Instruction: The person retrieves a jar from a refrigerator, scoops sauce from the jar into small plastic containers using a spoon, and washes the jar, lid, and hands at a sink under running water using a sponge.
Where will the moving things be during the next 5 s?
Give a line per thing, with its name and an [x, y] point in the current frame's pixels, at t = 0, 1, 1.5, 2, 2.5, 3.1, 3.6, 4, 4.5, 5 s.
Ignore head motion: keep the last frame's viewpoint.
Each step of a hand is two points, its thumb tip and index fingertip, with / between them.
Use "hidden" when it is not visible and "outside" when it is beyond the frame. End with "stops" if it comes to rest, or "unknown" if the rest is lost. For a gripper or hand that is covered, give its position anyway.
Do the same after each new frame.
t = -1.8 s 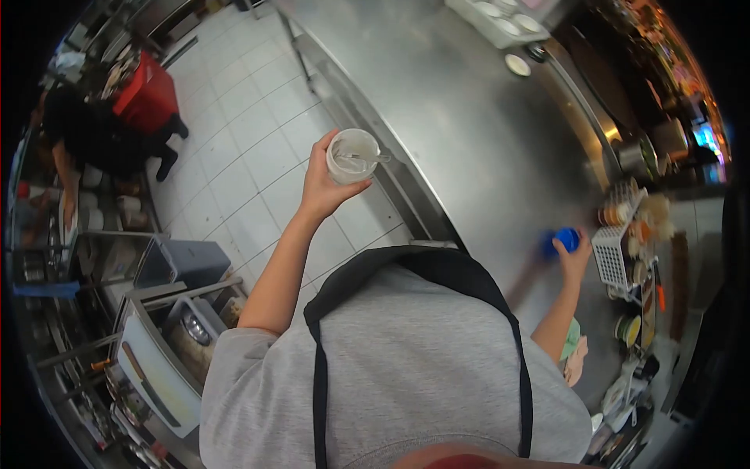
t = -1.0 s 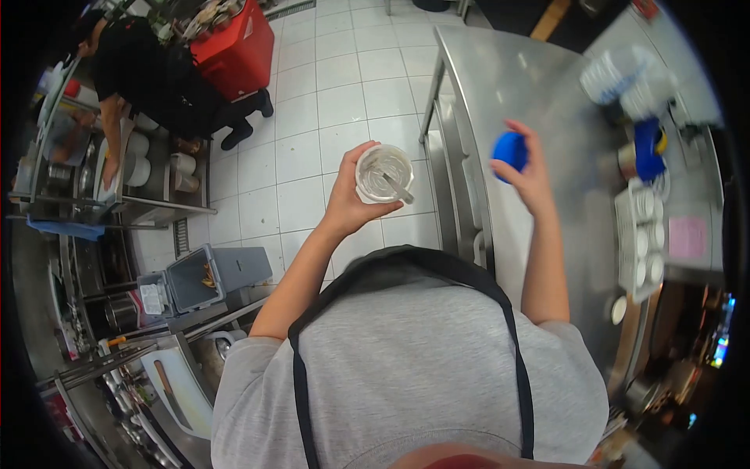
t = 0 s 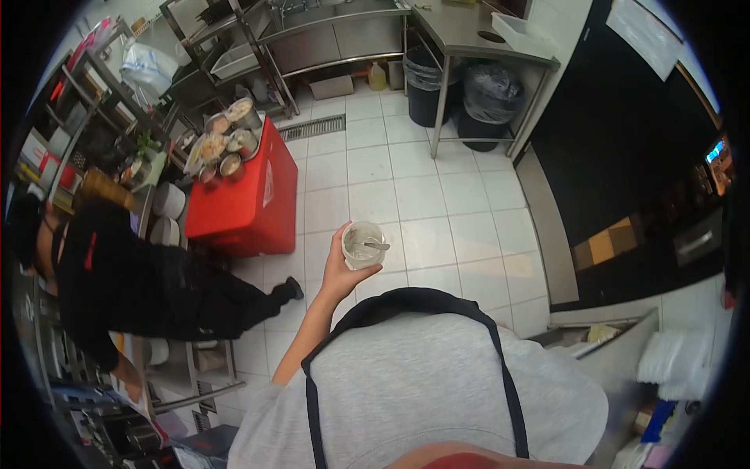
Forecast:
clear plastic jar with white residue: [362, 245] [341, 25] [341, 15] outside [342, 3] [345, 4] outside stops
blue jar lid: [474, 281] [418, 76] [354, 9] outside outside [363, 7] stops
metal spoon: [374, 245] [346, 23] [344, 13] outside outside outside outside outside outside hidden
left hand: [377, 268]/[346, 224] [348, 28]/[336, 19] [345, 18]/[338, 11] outside [347, 2]/[336, 1] [349, 3]/[340, 3] outside outside [354, 4]/[357, 8] [358, 7]/[361, 9]
right hand: [478, 337]/[489, 328] [414, 67]/[416, 67] [348, 9]/[347, 7] outside outside outside/[361, 6] [364, 7]/[360, 13] [356, 9]/[358, 9] [357, 11]/[359, 10] [361, 5]/[360, 3]

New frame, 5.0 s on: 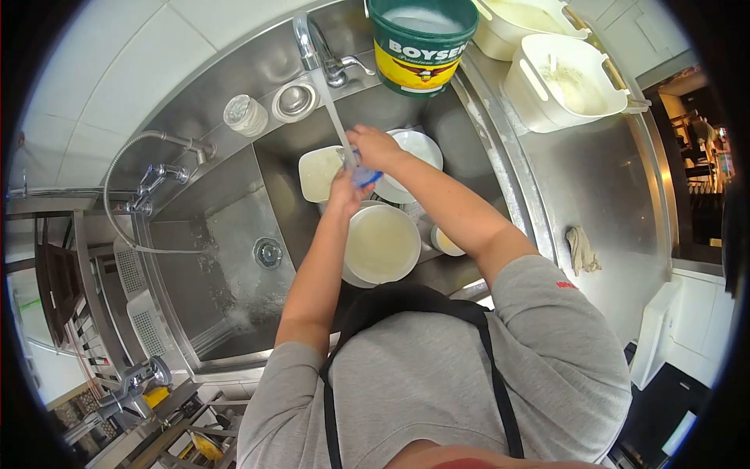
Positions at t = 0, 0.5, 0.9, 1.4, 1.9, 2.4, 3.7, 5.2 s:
blue jar lid: [364, 174] [367, 170] [348, 183] [353, 206] [370, 220] [369, 217] [358, 188] [367, 168]
gray mesh sponge: hidden hidden [451, 18] [362, 220] [379, 229] [379, 217] [407, 198] [346, 63]
left hand: [349, 160]/[357, 158] [360, 171]/[357, 161] [338, 175]/[348, 165] [337, 193]/[360, 190] [366, 197]/[382, 202] [358, 197]/[376, 200] [345, 171]/[363, 177] [361, 161]/[358, 160]
right hand: [360, 155]/[350, 138] [424, 30]/[420, 17] [437, 13]/outside [368, 226]/[360, 209] [390, 229]/[377, 218] [384, 219]/[371, 211] [406, 208]/[406, 193] [353, 47]/[349, 50]

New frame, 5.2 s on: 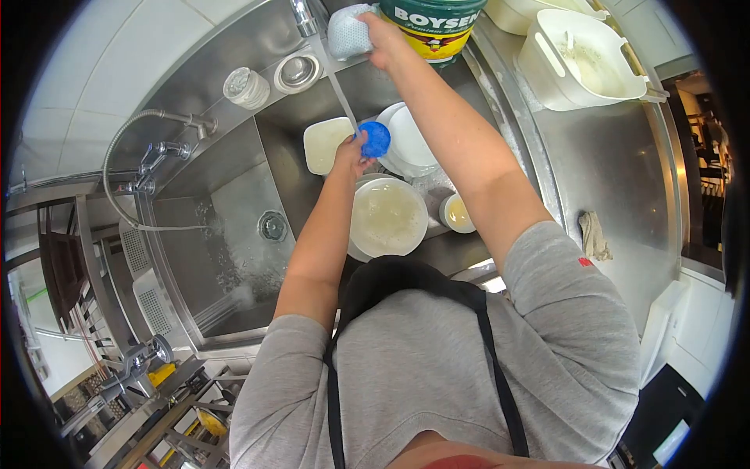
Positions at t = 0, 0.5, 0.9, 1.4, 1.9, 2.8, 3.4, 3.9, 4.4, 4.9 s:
blue jar lid: [373, 140] [355, 124] [367, 118] [357, 118] [353, 117] [591, 186] stops
metal spoon: hidden hidden hidden hidden hidden hidden [227, 75] [343, 155] [368, 147] [357, 159]
gray mesh sponge: [349, 32] [409, 112] [465, 187] [449, 203] [467, 217] [469, 230] [440, 164] [388, 166] [414, 180] [384, 180]
left hand: [366, 133]/[364, 132] [354, 121]/[345, 118] [358, 115]/[356, 110] [350, 115]/[349, 106] [344, 110]/[342, 109] [531, 148]/[523, 136] [218, 69]/[214, 71] [355, 164]/[354, 156] [369, 161]/[371, 160] [357, 166]/[363, 169]
right hand: [356, 15]/[353, 18] [415, 99]/[408, 93] [472, 173]/[462, 164] [456, 189]/[447, 179] [472, 205]/[461, 193] [472, 227]/[463, 208] [443, 150]/[441, 135] [381, 155]/[384, 150] [412, 168]/[419, 163] [371, 167]/[374, 155]

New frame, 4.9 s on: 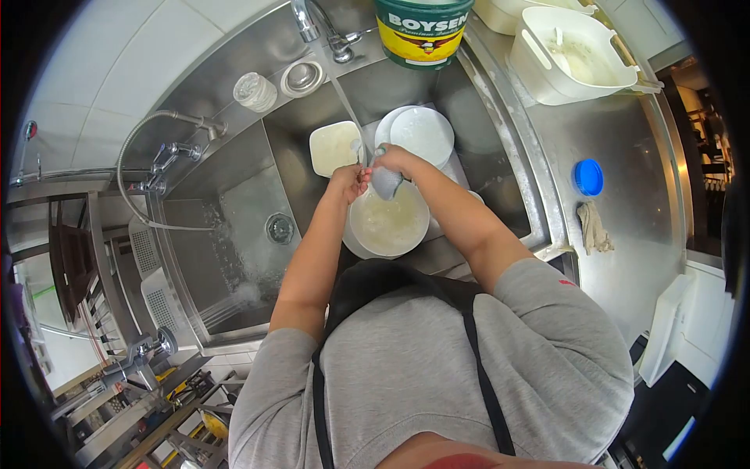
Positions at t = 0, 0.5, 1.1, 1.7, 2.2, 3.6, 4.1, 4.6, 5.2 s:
metal spoon: [360, 158] [361, 162] [363, 167] [371, 169] [371, 136] [361, 135] [349, 133] [338, 131] [345, 124]
gray mesh sponge: [386, 178] [380, 181] [379, 183] [383, 131] [395, 113] hidden hidden hidden hidden
left hand: [359, 166]/[366, 168] [367, 152]/[361, 161] [366, 135]/[366, 135] [380, 141]/[383, 141] [370, 138]/[375, 145] [359, 133]/[365, 133] [356, 125]/[363, 124] [353, 115]/[359, 112] [346, 137]/[356, 140]
right hand: [373, 166]/[376, 154] [365, 157]/[364, 165] [358, 157]/[361, 163] [378, 138]/[392, 119] [381, 114]/[391, 99] [343, 73]/[359, 75] [344, 114]/[350, 112] [324, 131]/[337, 127] [341, 120]/[336, 130]

